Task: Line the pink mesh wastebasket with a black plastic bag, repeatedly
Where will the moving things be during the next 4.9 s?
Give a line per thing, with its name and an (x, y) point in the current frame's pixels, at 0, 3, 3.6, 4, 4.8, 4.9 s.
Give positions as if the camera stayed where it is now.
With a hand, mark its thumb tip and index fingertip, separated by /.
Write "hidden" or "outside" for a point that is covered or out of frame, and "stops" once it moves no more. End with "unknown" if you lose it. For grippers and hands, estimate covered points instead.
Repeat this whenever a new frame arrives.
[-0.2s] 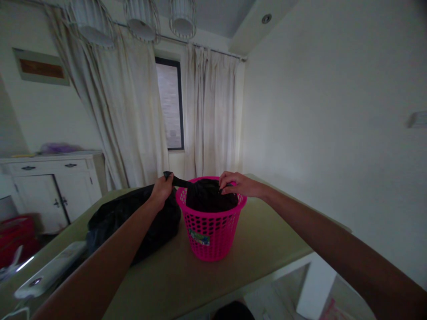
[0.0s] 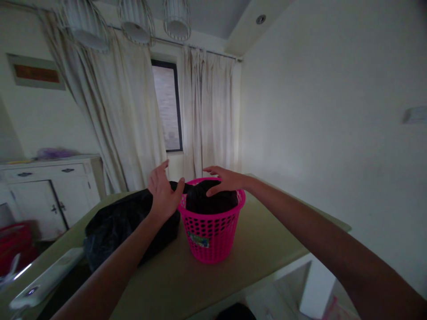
black plastic bag with trash inside: (210, 196) (266, 221) stops
empty black plastic bag: (128, 228) (207, 181) (211, 182) (199, 184) (205, 190) (205, 197)
left hand: (183, 179)/(174, 166) (181, 165)/(187, 161) (182, 172)/(185, 170) (170, 181)/(166, 176) (163, 201)/(159, 187) (163, 206)/(161, 194)

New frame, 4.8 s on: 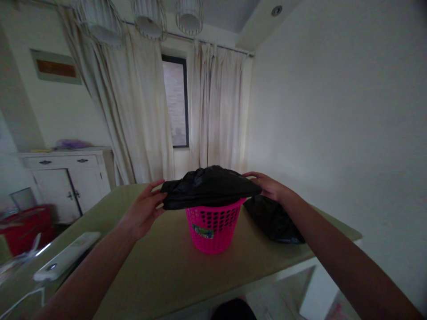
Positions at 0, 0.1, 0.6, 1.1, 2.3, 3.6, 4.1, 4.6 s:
empty black plastic bag: (210, 188) (210, 194) (210, 204) (206, 197) (202, 208) stops
left hand: (169, 195)/(166, 181) (170, 200)/(168, 189) (175, 208)/(175, 203) (171, 193)/(174, 193) (173, 206)/(173, 200) (160, 216)/(167, 208) (172, 228)/(167, 220) (174, 228)/(166, 220)
right hand: (245, 183)/(243, 176) (246, 186)/(243, 180) (245, 189)/(244, 184) (231, 192)/(231, 186) unknown

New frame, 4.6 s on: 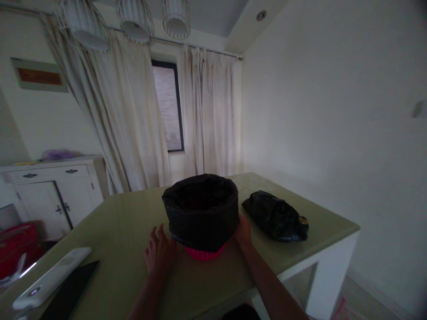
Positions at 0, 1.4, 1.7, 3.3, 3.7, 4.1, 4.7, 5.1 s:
left hand: (171, 235)/(162, 227) (172, 237)/(165, 229) (171, 237)/(169, 238) (174, 237)/(170, 233) (174, 239)/(171, 240) (174, 239)/(172, 237) (174, 239)/(172, 239) (175, 238)/(172, 235)

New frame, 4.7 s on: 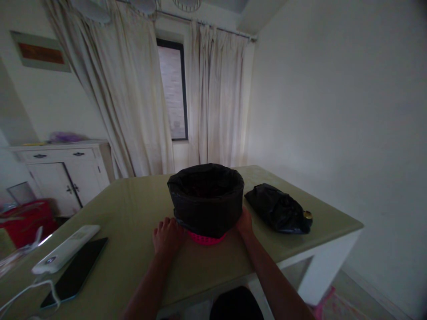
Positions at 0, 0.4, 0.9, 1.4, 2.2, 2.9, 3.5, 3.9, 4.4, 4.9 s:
empty black plastic bag: (206, 201) (206, 201) (206, 201) (206, 201) (209, 189) (210, 179) (210, 138) (179, 101) (152, 178) (151, 200)
left hand: (178, 224)/(176, 223) (179, 223)/(176, 220) (180, 223)/(176, 221) (179, 222)/(175, 216) (186, 204)/(179, 186) (189, 186)/(190, 191) (190, 183)/(179, 165) (149, 174)/(154, 162) (136, 205)/(146, 198) (134, 220)/(143, 204)
right hand: (233, 209)/(231, 208) (233, 209)/(231, 208) (234, 209)/(232, 209) (235, 212)/(237, 217) (244, 192)/(243, 178) (226, 157)/(221, 153) (221, 106)/(220, 64) (248, 87)/(262, 25) (271, 199)/(271, 193) (272, 205)/(279, 200)

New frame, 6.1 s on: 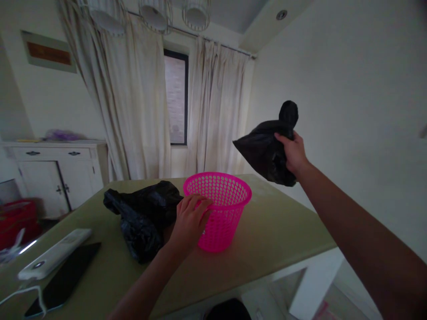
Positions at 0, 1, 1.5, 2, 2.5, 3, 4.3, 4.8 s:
black plastic bag with trash inside: (269, 149) (218, 189) (217, 190) (211, 190) (211, 191) (210, 190) (213, 182) (217, 200)
pink mesh wastebasket: (218, 212) (227, 217) (222, 221) stops
left hand: (208, 209)/(212, 203) (218, 210)/(216, 208) (207, 186)/(210, 181) (201, 178)/(204, 177) (202, 178)/(200, 181) (209, 174)/(209, 173) (185, 171)/(184, 175) (160, 176)/(160, 176)
right hand: (273, 134)/(276, 130) (217, 194)/(219, 189) (228, 192)/(222, 191) (222, 190)/(224, 192) (227, 184)/(224, 186) (211, 189)/(214, 189) (238, 176)/(234, 174) (264, 221)/(260, 219)

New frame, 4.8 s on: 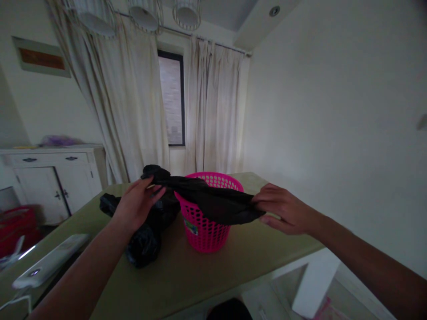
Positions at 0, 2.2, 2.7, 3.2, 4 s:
black plastic bag with trash inside: (212, 200) (204, 197) (205, 197) (205, 199) (206, 204)
left hand: (153, 178)/(153, 177) (179, 191)/(183, 189) (180, 190)/(180, 189) unknown

